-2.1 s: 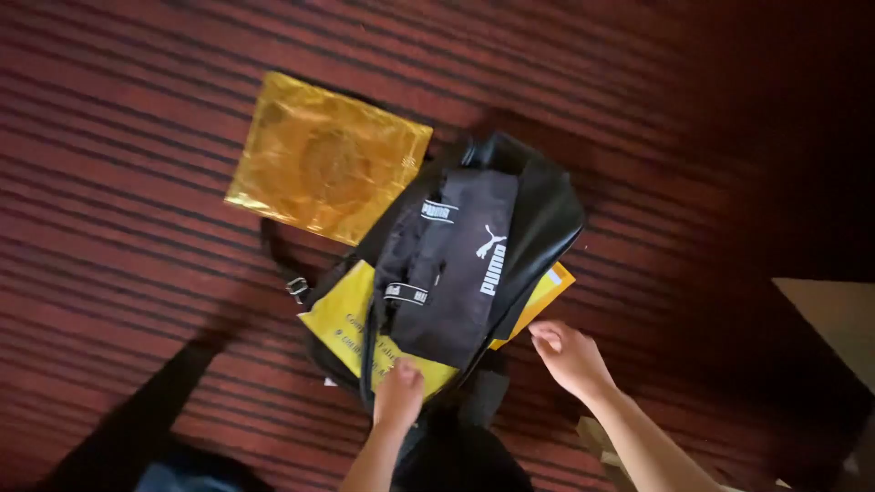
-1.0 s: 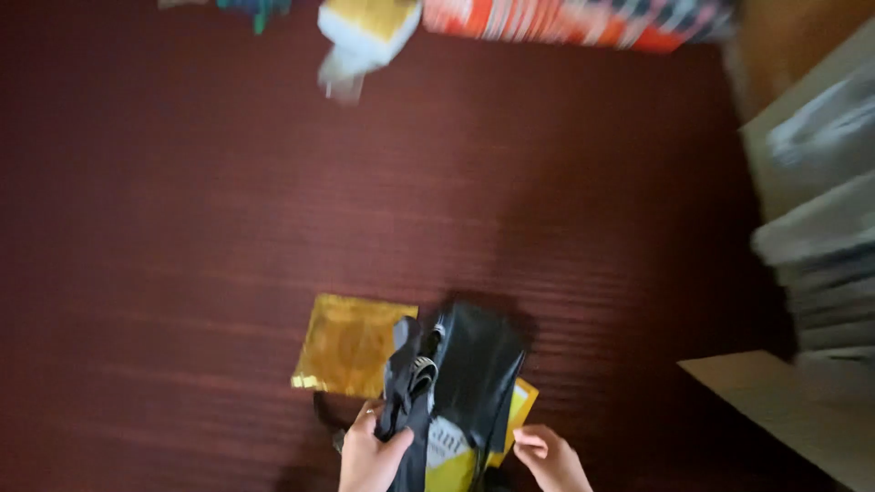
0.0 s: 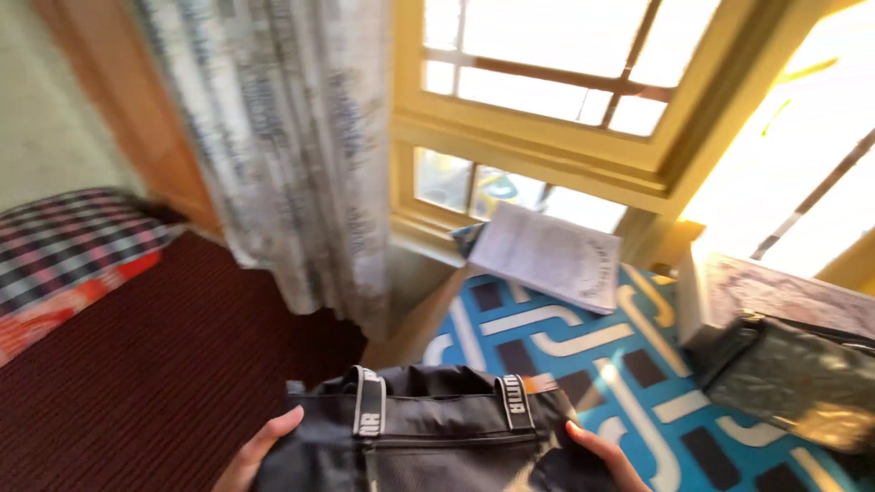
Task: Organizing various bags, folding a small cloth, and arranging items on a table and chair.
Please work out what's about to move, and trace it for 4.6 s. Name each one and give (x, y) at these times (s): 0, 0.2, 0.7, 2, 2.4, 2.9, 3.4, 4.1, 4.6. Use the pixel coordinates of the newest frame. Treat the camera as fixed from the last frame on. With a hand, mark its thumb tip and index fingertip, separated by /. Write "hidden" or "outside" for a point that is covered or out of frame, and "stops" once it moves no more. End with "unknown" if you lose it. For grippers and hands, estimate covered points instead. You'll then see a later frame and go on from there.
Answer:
black Puma duffel bag: (431, 437) (524, 404) (576, 353) (553, 225) (544, 241) stops
left hand: (299, 411)/(336, 421) (374, 379)/(394, 373) (488, 319)/(482, 308) (522, 215)/(520, 187) (541, 238)/(533, 209) (540, 238)/(531, 212) stops
right hand: (571, 443)/(551, 427) (653, 467)/(641, 414) (694, 394)/(672, 399) (599, 234)/(604, 212) (559, 239)/(576, 224) (558, 239)/(575, 226) (558, 239)/(574, 227) (558, 241)/(575, 227) (562, 283)/(579, 262)

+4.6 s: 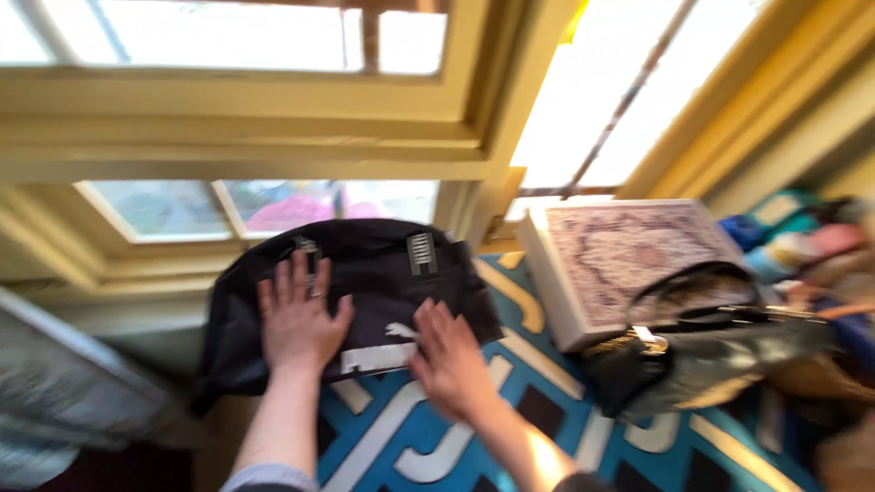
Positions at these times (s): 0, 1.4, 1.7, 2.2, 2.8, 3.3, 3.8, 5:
black quilted handbag: (711, 358) (711, 358) (677, 363) (687, 375) (726, 280) (648, 253) (638, 251) (635, 245)
left hand: (349, 299)/(325, 257) (691, 309)/(624, 278) (632, 340)/(609, 303) (640, 328)/(642, 305) (697, 232)/(635, 229) (596, 204)/(544, 225) (607, 222)/(551, 220) (652, 257)/(612, 232)
right hand: (408, 358)/(418, 311) (782, 283)/(769, 251) (694, 300)/(680, 281) (792, 388)/(734, 329) (783, 260)/(736, 232) (668, 213)/(669, 192) (685, 187)/(676, 208) (666, 235)/(673, 214)

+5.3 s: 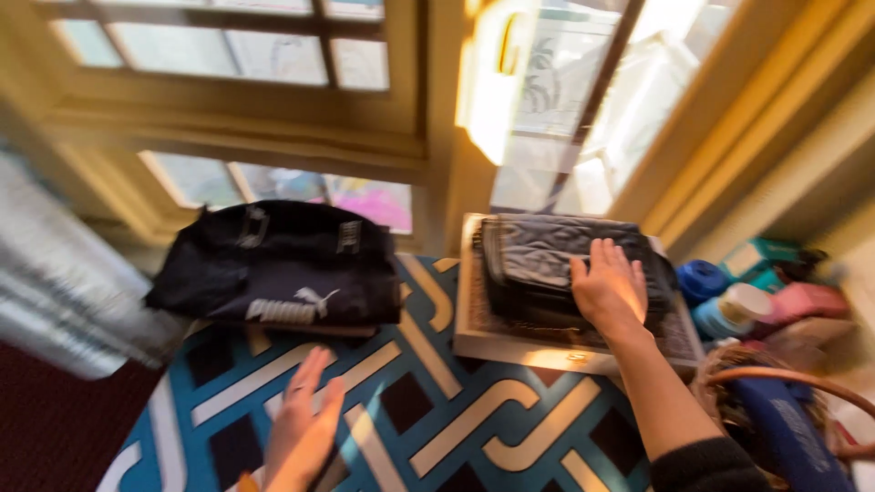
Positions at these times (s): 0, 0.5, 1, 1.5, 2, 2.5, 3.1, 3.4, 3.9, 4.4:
left hand: (338, 382)/(327, 354) outside unknown
right hand: (572, 258)/(594, 238) (308, 408)/(312, 365) outside outside outside outside outside outside outside outside

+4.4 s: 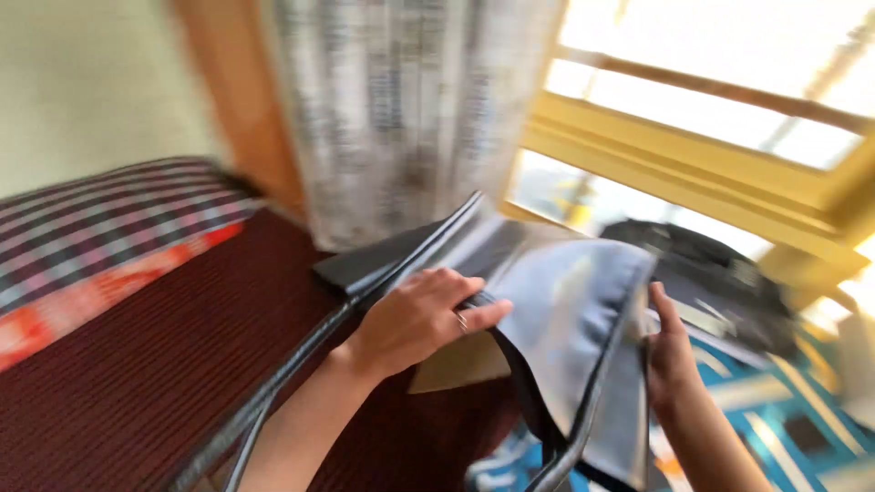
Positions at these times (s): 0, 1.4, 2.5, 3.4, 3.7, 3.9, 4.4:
black leather tote bag: (554, 321) (815, 479) outside outside outside outside outside
left hand: (467, 303)/(503, 300) (454, 389)/(447, 387) (653, 478)/(647, 479) (643, 474)/(649, 478) (650, 447)/(653, 459) (674, 443)/(652, 440) (677, 435)/(650, 421)
right hand: (653, 285)/(591, 309) outside outside/(671, 480) (639, 487)/(638, 483) (653, 491)/(661, 469) (766, 468)/(760, 454) outside

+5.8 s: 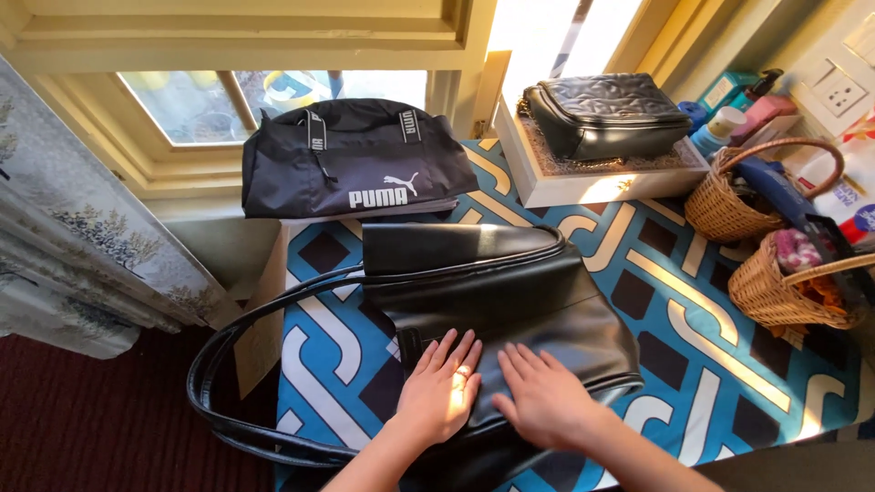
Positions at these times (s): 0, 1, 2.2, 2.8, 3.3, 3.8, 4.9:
black leather tote bag: (495, 342) (499, 346) (503, 350) (494, 316) (424, 257) (414, 164) (419, 164)
left hand: (481, 375)/(481, 342) (404, 324)/(398, 331) (414, 342)/(403, 361) (419, 336)/(421, 335) (315, 233)/(320, 238) (324, 106)/(326, 109) (367, 182)/(348, 167)
right hand: (492, 395)/(499, 352) (412, 384)/(420, 323) (422, 377)/(418, 331) (610, 326)/(628, 340) (567, 270)/(544, 270) (537, 146)/(540, 151) (433, 159)/(454, 124)

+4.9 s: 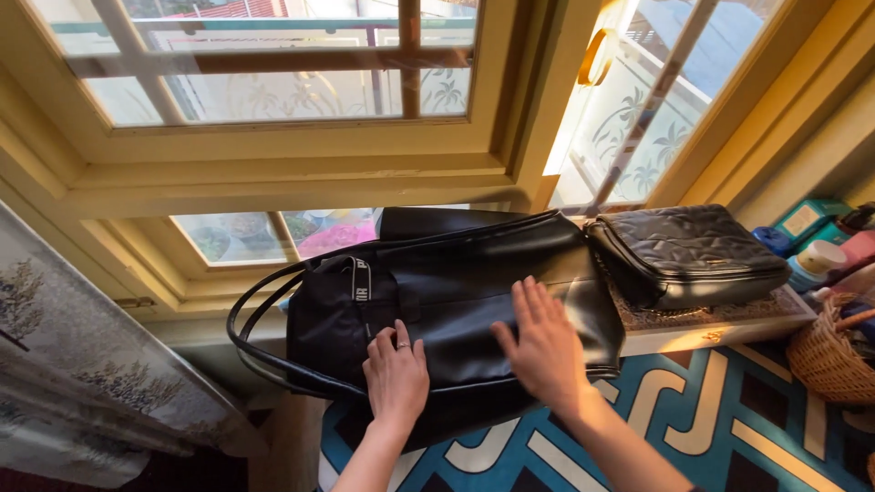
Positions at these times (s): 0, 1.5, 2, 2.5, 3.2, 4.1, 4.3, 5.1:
left hand: (419, 343)/(397, 322) outside/(364, 470) unknown
right hand: (498, 325)/(520, 282) outside outside outside outside outside outside outside

